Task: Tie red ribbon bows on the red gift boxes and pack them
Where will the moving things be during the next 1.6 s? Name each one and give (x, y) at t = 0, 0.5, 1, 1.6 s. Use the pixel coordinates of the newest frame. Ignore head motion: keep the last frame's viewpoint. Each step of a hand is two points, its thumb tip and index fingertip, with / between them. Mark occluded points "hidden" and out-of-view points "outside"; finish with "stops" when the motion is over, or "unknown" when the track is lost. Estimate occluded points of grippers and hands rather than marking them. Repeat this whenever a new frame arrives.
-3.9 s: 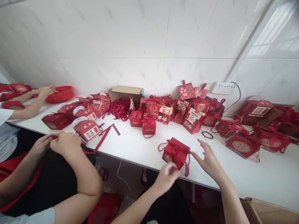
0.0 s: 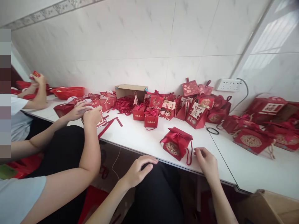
left hand: (153, 163)/(158, 162) (144, 156)/(152, 154) (153, 158)/(160, 160) (138, 163)/(145, 167)

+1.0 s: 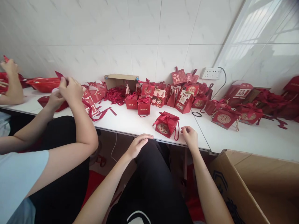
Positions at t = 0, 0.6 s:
left hand: (146, 138)/(152, 139) (134, 143)/(140, 146)

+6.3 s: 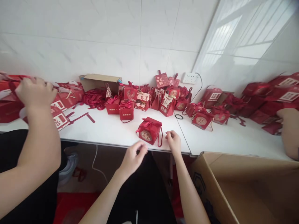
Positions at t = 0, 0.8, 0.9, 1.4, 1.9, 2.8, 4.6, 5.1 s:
red gift box with ribbon bow and cord handle: (149, 131) (155, 133) (155, 133) (152, 132) (155, 133) stops
left hand: (145, 147)/(146, 153) (142, 124)/(144, 130) (141, 124)/(144, 130) (141, 124)/(144, 127) (145, 127)/(147, 121) (140, 126)/(142, 124) (133, 127)/(136, 125) (68, 131)/(59, 121)

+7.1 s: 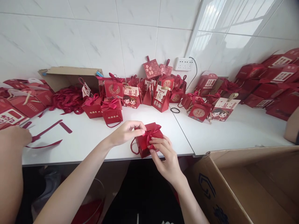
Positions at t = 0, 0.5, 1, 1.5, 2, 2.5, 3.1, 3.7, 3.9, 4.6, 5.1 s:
left hand: (145, 131)/(142, 136) (142, 131)/(144, 130) (146, 131)/(145, 131) (147, 135)/(145, 136) (147, 134)/(147, 136) (148, 133)/(145, 135) (148, 132)/(145, 136) (138, 130)/(131, 139) (136, 133)/(131, 142) (137, 133)/(132, 137) (144, 132)/(147, 134)
right hand: (153, 149)/(149, 150) (153, 149)/(149, 150) (151, 154)/(146, 151) (147, 155)/(140, 152) (143, 159)/(138, 155) (161, 142)/(164, 155) (168, 137)/(169, 149) (152, 125)/(161, 133) (156, 127)/(159, 136) (157, 134)/(160, 132) (145, 152)/(139, 151)

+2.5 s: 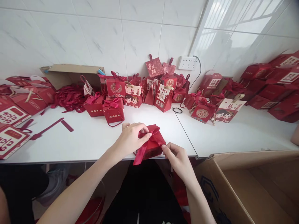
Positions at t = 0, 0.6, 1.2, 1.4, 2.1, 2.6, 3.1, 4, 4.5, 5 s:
red gift box with ribbon bow and cord handle: (150, 142) (150, 142) (149, 142) (149, 143) (149, 143) (152, 142) (152, 143) (151, 143) (169, 141) outside
left hand: (150, 133)/(148, 136) (151, 133)/(147, 136) (140, 131)/(133, 140) (138, 133)/(133, 142) (139, 133)/(134, 138) (147, 133)/(150, 135) (151, 135)/(152, 136) (138, 132)/(135, 142) (166, 162)/(164, 170) (240, 176)/(243, 170)
right hand: (164, 143)/(167, 156) (171, 139)/(172, 150) (155, 125)/(163, 134) (159, 128)/(162, 136) (160, 135)/(163, 133) (148, 154)/(141, 153) (151, 163)/(146, 160) (162, 134)/(162, 130) (167, 155)/(191, 133) unknown

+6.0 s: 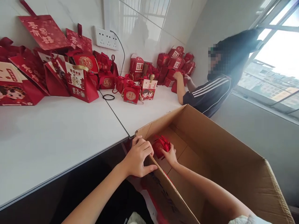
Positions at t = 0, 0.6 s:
red gift box with ribbon bow and cord handle: (161, 147) (174, 155)
right hand: (161, 149)/(167, 143) (181, 154)/(177, 155)

